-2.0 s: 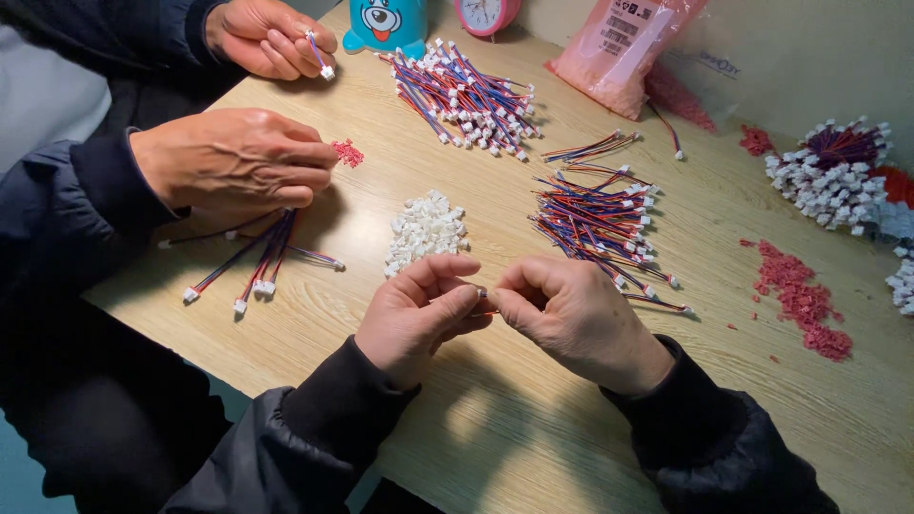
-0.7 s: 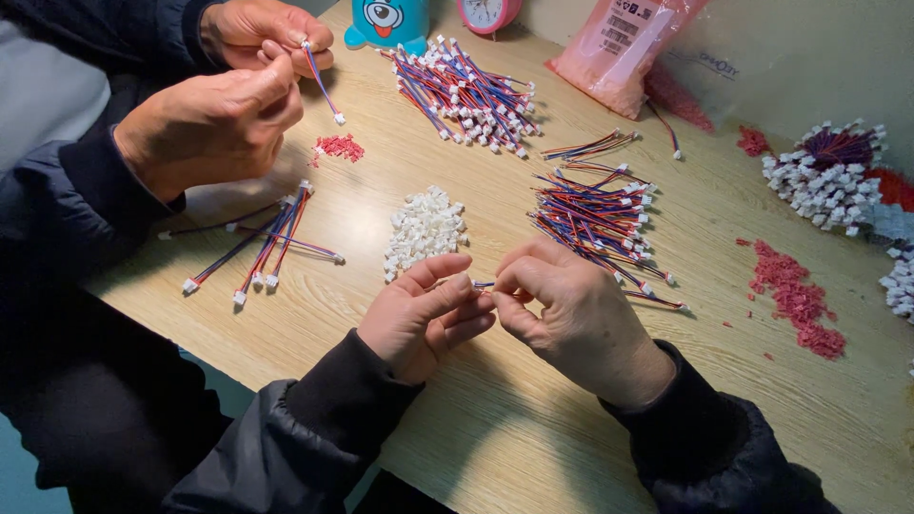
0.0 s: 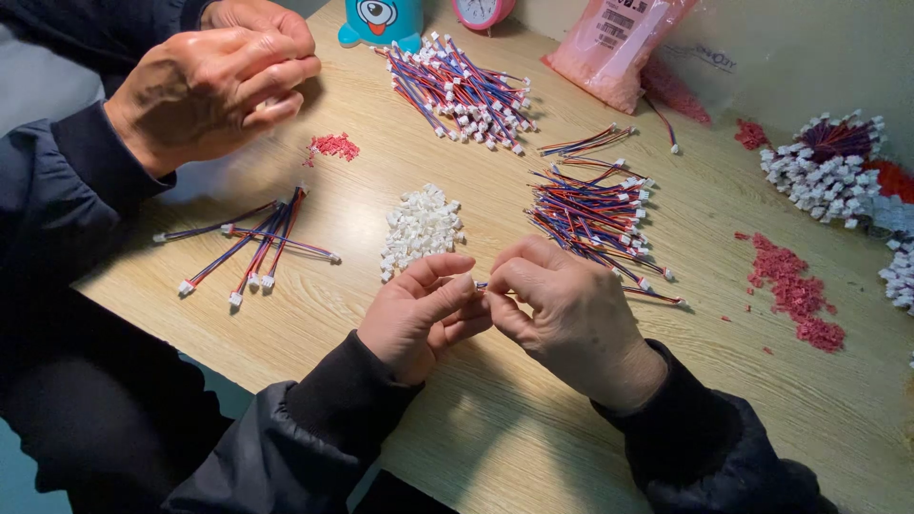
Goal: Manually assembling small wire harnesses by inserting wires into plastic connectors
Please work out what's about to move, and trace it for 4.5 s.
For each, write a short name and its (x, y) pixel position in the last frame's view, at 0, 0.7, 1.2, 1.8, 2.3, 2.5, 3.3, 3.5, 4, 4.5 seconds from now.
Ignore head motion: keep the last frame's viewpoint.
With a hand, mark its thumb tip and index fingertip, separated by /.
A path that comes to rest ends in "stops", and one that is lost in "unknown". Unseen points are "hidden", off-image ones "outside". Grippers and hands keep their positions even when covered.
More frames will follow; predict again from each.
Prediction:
red and blue wire harness with white ends: (484, 286) (512, 354) stops
red and blue wire harness with white ends: hidden (629, 265) (670, 277) (574, 288) (520, 270) (518, 274) (482, 272) (480, 263) (479, 277) (478, 275)
left hand: (469, 278)/(469, 265) (457, 353)/(473, 345) (474, 333)/(488, 301) (566, 292)/(567, 303) (465, 270)/(456, 292) (474, 275)/(471, 289) (467, 272)/(468, 267) (463, 265)/(467, 264) (467, 277)/(471, 276) (469, 276)/(471, 279)
right hand: (493, 284)/(503, 303) (684, 304)/(687, 292) (732, 297)/(730, 286) (587, 308)/(582, 290) (580, 277)/(576, 246) (527, 283)/(525, 242) (498, 271)/(495, 276) (493, 265)/(488, 270) (486, 277)/(482, 280) (491, 276)/(491, 280)

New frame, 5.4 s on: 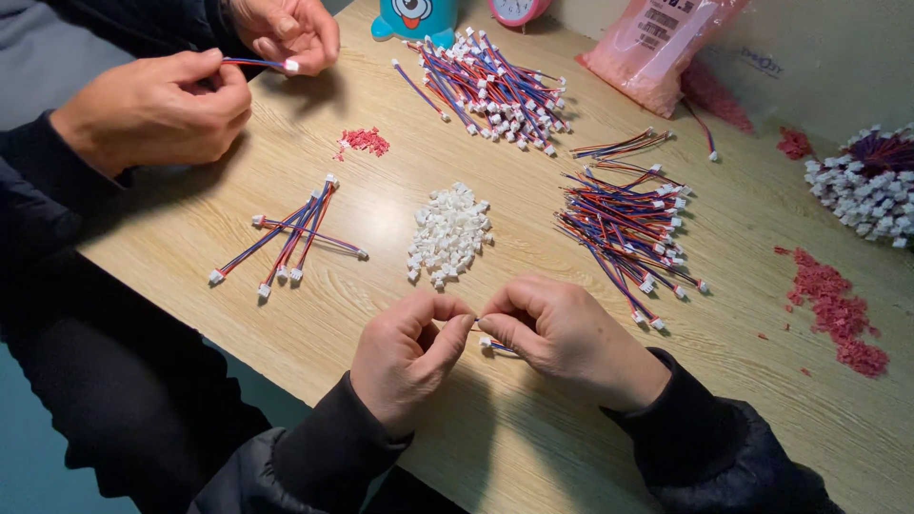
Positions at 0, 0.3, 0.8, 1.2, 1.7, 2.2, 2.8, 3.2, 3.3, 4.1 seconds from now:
red and blue wire harness with white ends: (477, 318) (503, 308) (503, 305) (504, 303) (505, 299) (502, 298) (505, 292) (504, 296) (503, 299) (499, 308)
small white plastic connector: hidden hidden hidden (442, 274) (492, 299) (495, 297) (491, 291) (475, 297) (474, 300) (483, 303)
left hand: (467, 321)/(471, 328) (411, 281)/(412, 264) (443, 292)/(435, 287) (442, 287)/(428, 294) (487, 309)/(491, 293) (497, 301)/(498, 301) (493, 295)/(495, 301) (473, 296)/(484, 286) (472, 297)/(484, 284) (478, 307)/(480, 277)
right hand: (481, 324)/(491, 332) (511, 314)/(512, 319) (515, 312)/(514, 317) (516, 310)/(514, 312) (515, 309)/(510, 316) (515, 304)/(510, 310) (512, 293)/(516, 301) (514, 303)/(518, 310) (515, 308)/(517, 317) (511, 318)/(517, 324)

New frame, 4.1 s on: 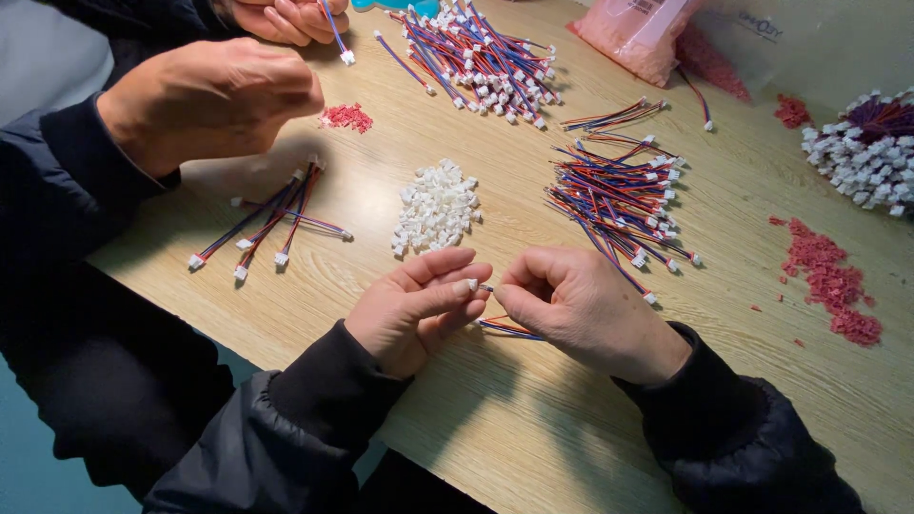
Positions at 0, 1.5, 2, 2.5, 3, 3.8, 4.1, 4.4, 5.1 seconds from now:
red and blue wire harness with white ends: (488, 288) (491, 286) (491, 290) (519, 274) (508, 270) (501, 268) (498, 269) (503, 267) (538, 338)
small white plastic connector: (473, 284) (484, 284) (487, 289) (475, 268) (479, 269) (477, 266) (478, 268) (484, 266) hidden
left hand: (468, 288)/(469, 258) (476, 288)/(480, 270) (488, 289)/(482, 258) (471, 267)/(474, 246) (471, 269)/(478, 248) (471, 267)/(478, 246) (473, 266)/(478, 246) (477, 266)/(479, 243) (506, 336)/(505, 333)
right hand: (500, 298)/(508, 304) (499, 290)/(510, 299) (494, 293)/(507, 301) (493, 282)/(492, 284) (503, 278)/(506, 281) (505, 271)/(510, 277) (504, 270)/(508, 278) (502, 271)/(500, 273) (664, 288)/(666, 280)

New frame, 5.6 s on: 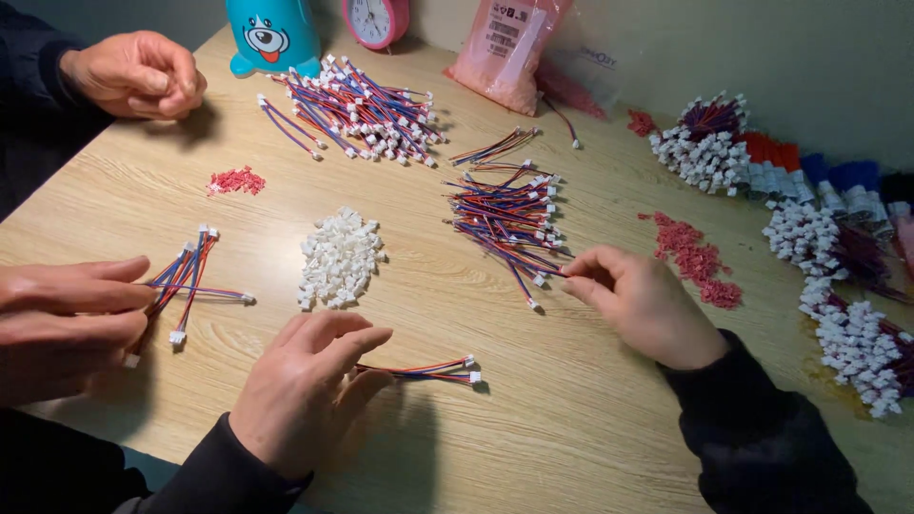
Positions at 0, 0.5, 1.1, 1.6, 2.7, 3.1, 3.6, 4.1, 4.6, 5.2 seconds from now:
red and blue wire harness with white ends: (531, 261) (506, 222) (429, 244) (382, 252) (358, 273) (408, 224) (396, 234) (375, 256) stops
left hand: (390, 373)/(385, 331) (414, 305)/(407, 263) (384, 259)/(391, 260) (377, 257)/(384, 258) (346, 269)/(353, 273) (364, 260)/(364, 246) (387, 241)/(372, 246) (353, 243)/(360, 258) (353, 243)/(360, 263) (361, 248)/(364, 265)
right hand: (565, 285)/(567, 284) (551, 223)/(551, 215) (475, 227)/(471, 224) (382, 248)/(389, 254) (359, 270)/(357, 271) (414, 227)/(420, 233) (407, 241)/(411, 246) (389, 256)/(395, 261) (382, 257)/(391, 263) (379, 261)/(395, 266)

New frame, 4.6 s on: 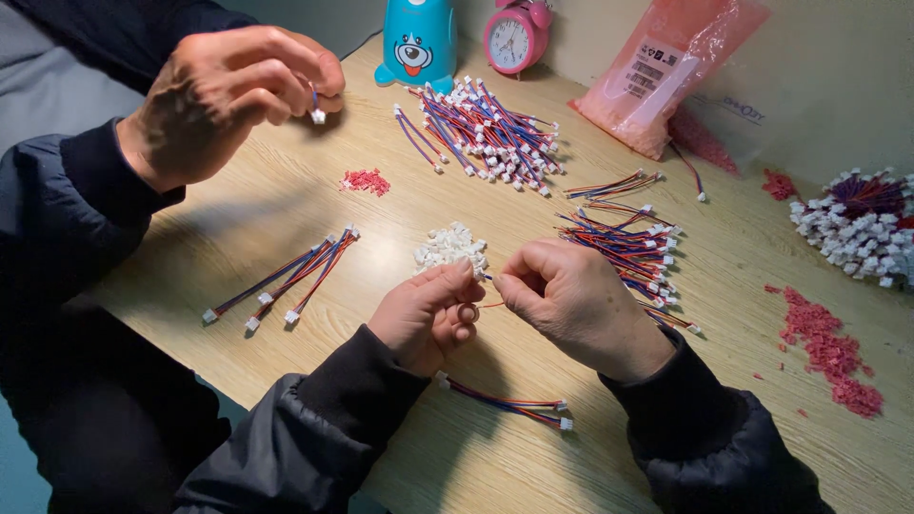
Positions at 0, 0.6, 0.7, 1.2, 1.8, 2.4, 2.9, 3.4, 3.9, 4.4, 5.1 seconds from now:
red and blue wire harness with white ends: (491, 278) (489, 282) (490, 281) (507, 281) (497, 281) (494, 278) (492, 289) (507, 371) (522, 377) (511, 382) (511, 382)
red and blue wire harness with white ends: hidden hidden hidden hidden hidden hidden hidden (628, 304) (635, 305) (601, 308) (537, 300)
small white plastic connector: (476, 270) (478, 274) (478, 274) (474, 270) (478, 276) (477, 273) (480, 278) hidden hidden hidden (451, 380)
left hand: (469, 259)/(470, 280) (474, 265)/(471, 281) (476, 267)/(475, 281) (467, 259)/(472, 283) (471, 264)/(479, 287) (473, 263)/(477, 285) (478, 269)/(479, 289) (455, 366)/(451, 350) (504, 396)/(514, 385) (594, 335)/(590, 273) (482, 301)/(485, 298)
right hand: (501, 280)/(507, 287) (497, 283)/(511, 292) (499, 283)/(510, 292) (486, 283)/(485, 281) (496, 283)/(509, 290) (502, 280)/(517, 293) (493, 285)/(507, 298) (691, 320)/(690, 312) (690, 328)/(686, 323) (665, 331)/(684, 294) (590, 308)/(583, 281)

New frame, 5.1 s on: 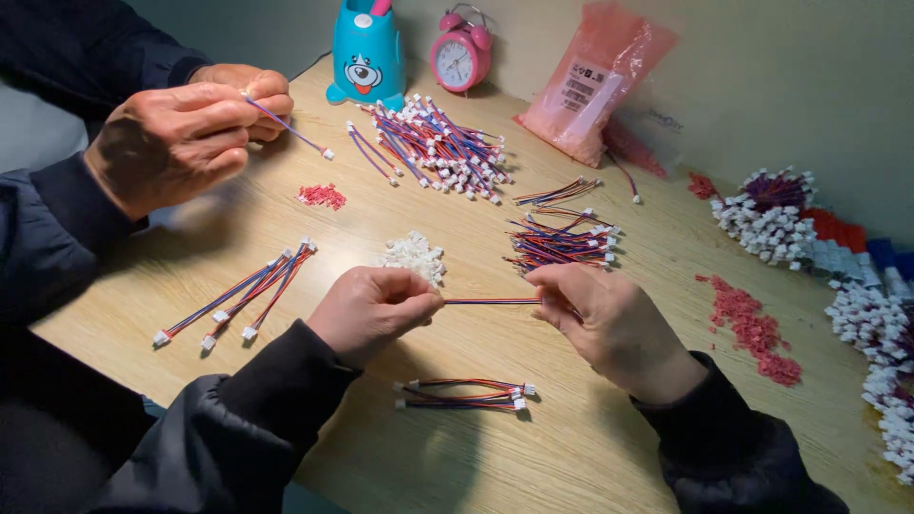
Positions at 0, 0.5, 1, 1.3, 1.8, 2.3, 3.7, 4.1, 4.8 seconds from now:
red and blue wire harness with white ends: (490, 301) (451, 280) (452, 287) (450, 288) (450, 286) (469, 278) (463, 297) (459, 291) (460, 298)
left hand: (439, 306)/(442, 304) (438, 288)/(438, 277) (440, 284)/(442, 287) (441, 285)/(440, 289) (433, 288)/(434, 289) (421, 245)/(419, 224) (452, 297)/(452, 290) (449, 292)/(449, 285) (437, 293)/(447, 280)
right hand: (537, 305)/(530, 280) (462, 280)/(460, 286) (470, 294)/(464, 300) (464, 293)/(462, 302) (457, 276)/(458, 286) (478, 283)/(475, 289) (467, 300)/(468, 307) (468, 292)/(466, 300) (471, 303)/(469, 310)

